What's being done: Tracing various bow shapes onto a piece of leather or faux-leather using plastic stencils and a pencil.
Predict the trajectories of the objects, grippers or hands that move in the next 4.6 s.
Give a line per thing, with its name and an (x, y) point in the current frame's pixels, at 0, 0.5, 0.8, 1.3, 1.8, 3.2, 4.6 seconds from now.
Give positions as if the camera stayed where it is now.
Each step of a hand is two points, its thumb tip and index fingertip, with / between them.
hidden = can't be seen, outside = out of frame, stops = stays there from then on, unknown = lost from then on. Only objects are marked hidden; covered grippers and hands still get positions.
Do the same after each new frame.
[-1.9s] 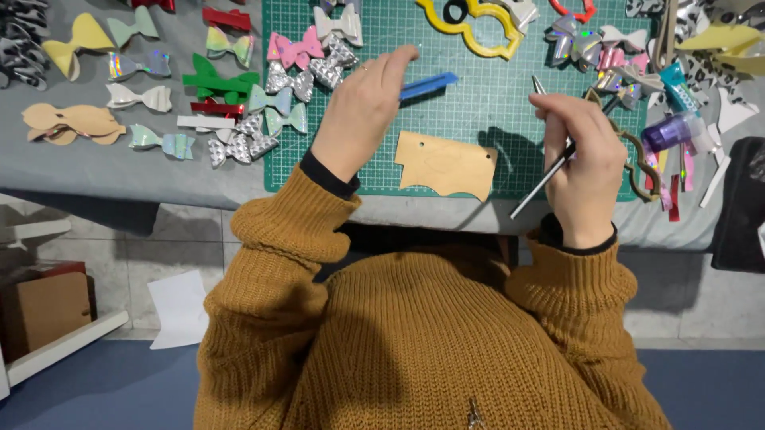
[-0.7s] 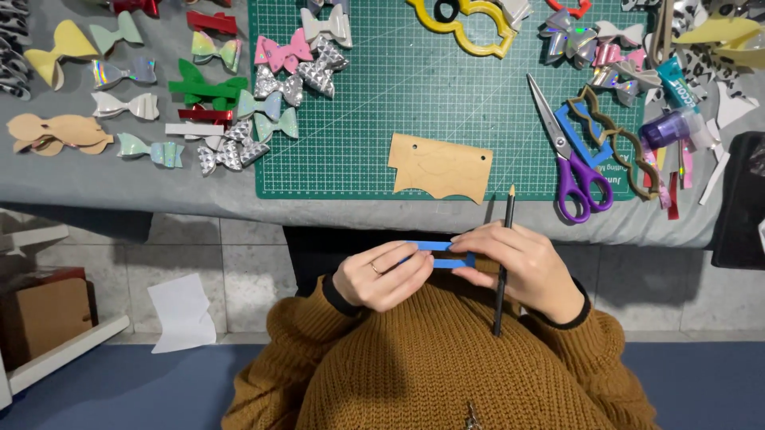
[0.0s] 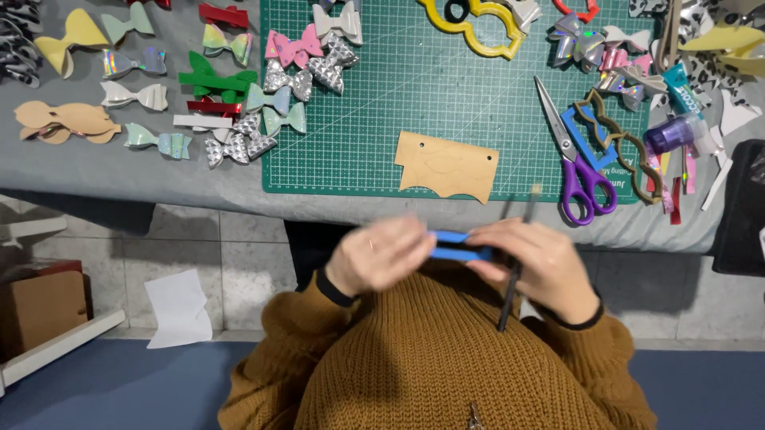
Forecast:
blue rectangular stencil: (454, 246) (510, 208) (490, 187) (463, 174) (432, 176) (430, 177) (550, 153)
black pencil: (518, 263) (576, 242) (557, 220) (520, 221) (509, 195) (502, 200) (614, 216)
tan leather piece: (446, 166) (446, 167) (440, 143) stops
left hand: (418, 245)/(426, 234) (416, 199)/(412, 161) (441, 206)/(415, 171) (411, 191)/(400, 148) (420, 188)/(418, 154) (420, 189)/(419, 147) (438, 255)/(442, 247)
right hand: (474, 263)/(478, 238) (524, 226)/(541, 206) (505, 206)/(520, 189) (496, 167)/(494, 158) (459, 196)/(471, 168) (451, 199)/(468, 174) (569, 186)/(602, 170)

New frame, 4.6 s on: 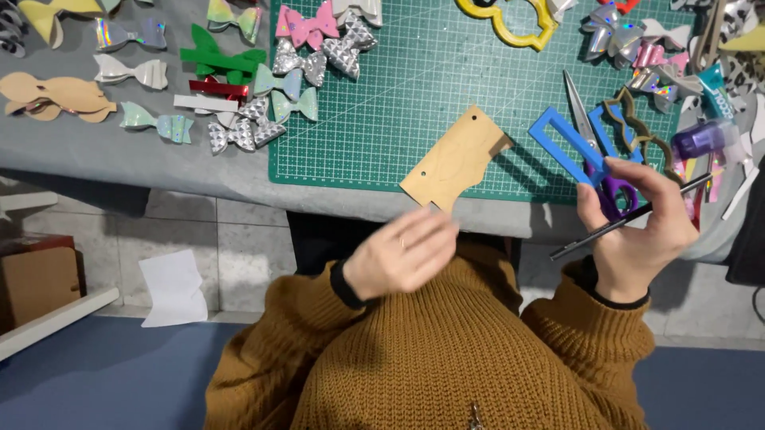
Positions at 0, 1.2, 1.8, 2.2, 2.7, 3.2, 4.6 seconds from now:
blue rectangular stencil: (568, 147) (562, 149) (543, 155) (521, 161) (515, 163) stops
black pencil: (631, 216) (627, 215) (611, 217) (593, 213) (588, 214) (580, 210) (564, 198)
tan leather piece: (455, 159) (449, 153) (436, 169) (429, 171) stops
left hand: (444, 248)/(449, 240) (454, 198)/(437, 148) (417, 201)/(433, 168) (402, 205)/(423, 172) stops
right hand: (585, 183)/(622, 168) (580, 189)/(612, 173) (564, 187)/(597, 172) (544, 189)/(572, 175) (535, 190)/(563, 177) (528, 189)/(552, 174) (518, 182)/(541, 153)

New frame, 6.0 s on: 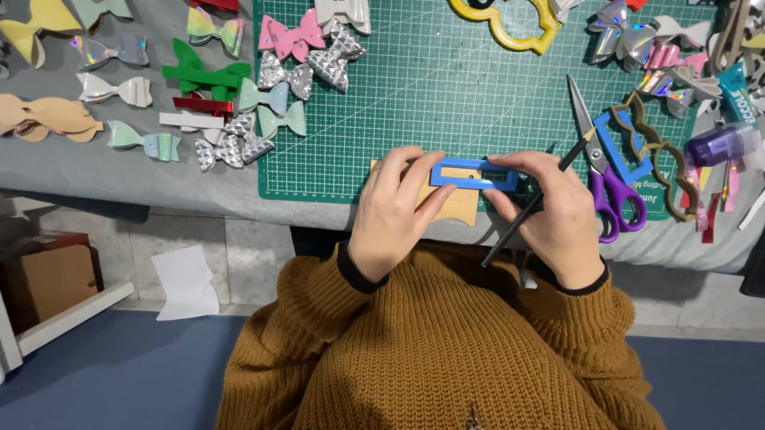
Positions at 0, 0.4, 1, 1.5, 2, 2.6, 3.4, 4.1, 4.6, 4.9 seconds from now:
blue rectangular stencil: (475, 174) (472, 173) (474, 175) (508, 151) (523, 141) (526, 147) stops
black pencil: (538, 198) (538, 196) (538, 196) (566, 196) (612, 194) (587, 216) (591, 152) (568, 116) (551, 122) (551, 122)
left hand: (448, 188)/(438, 153) (447, 189)/(439, 153) (446, 193)/(439, 159) (391, 187)/(382, 158) (285, 189)/(273, 172) (257, 208)/(267, 218) (241, 219)/(273, 220) (286, 218)/(299, 222) stops
right hand: (487, 192)/(506, 159) (485, 191)/(506, 158) (487, 191)/(504, 160) (519, 171)/(546, 155) (540, 179)/(564, 169) (563, 169)/(575, 176) (565, 174)/(586, 165) (586, 163)/(598, 141) (452, 231)/(475, 167) (443, 236)/(455, 181)

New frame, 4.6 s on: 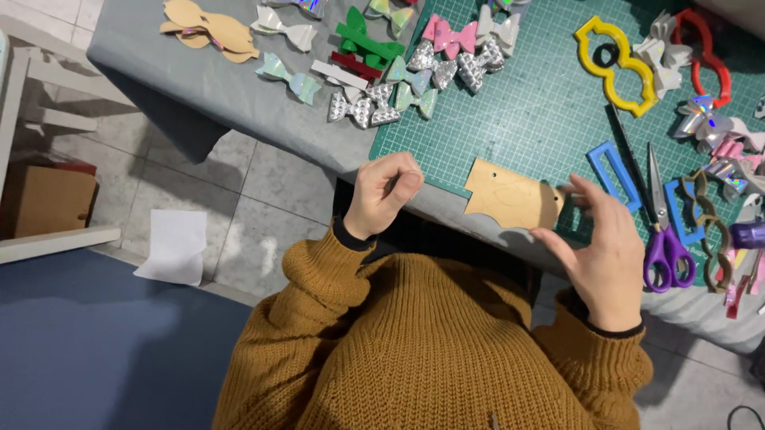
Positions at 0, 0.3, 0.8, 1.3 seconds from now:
tan leather piece: (514, 197) (510, 200) (533, 190) (498, 207)
left hand: (418, 175)/(409, 187) (417, 175)/(408, 187) (428, 181)/(424, 155) (514, 246)/(514, 240)
right hand: (530, 231)/(574, 179) (519, 235)/(547, 190) (549, 225)/(569, 207) (517, 242)/(530, 219)

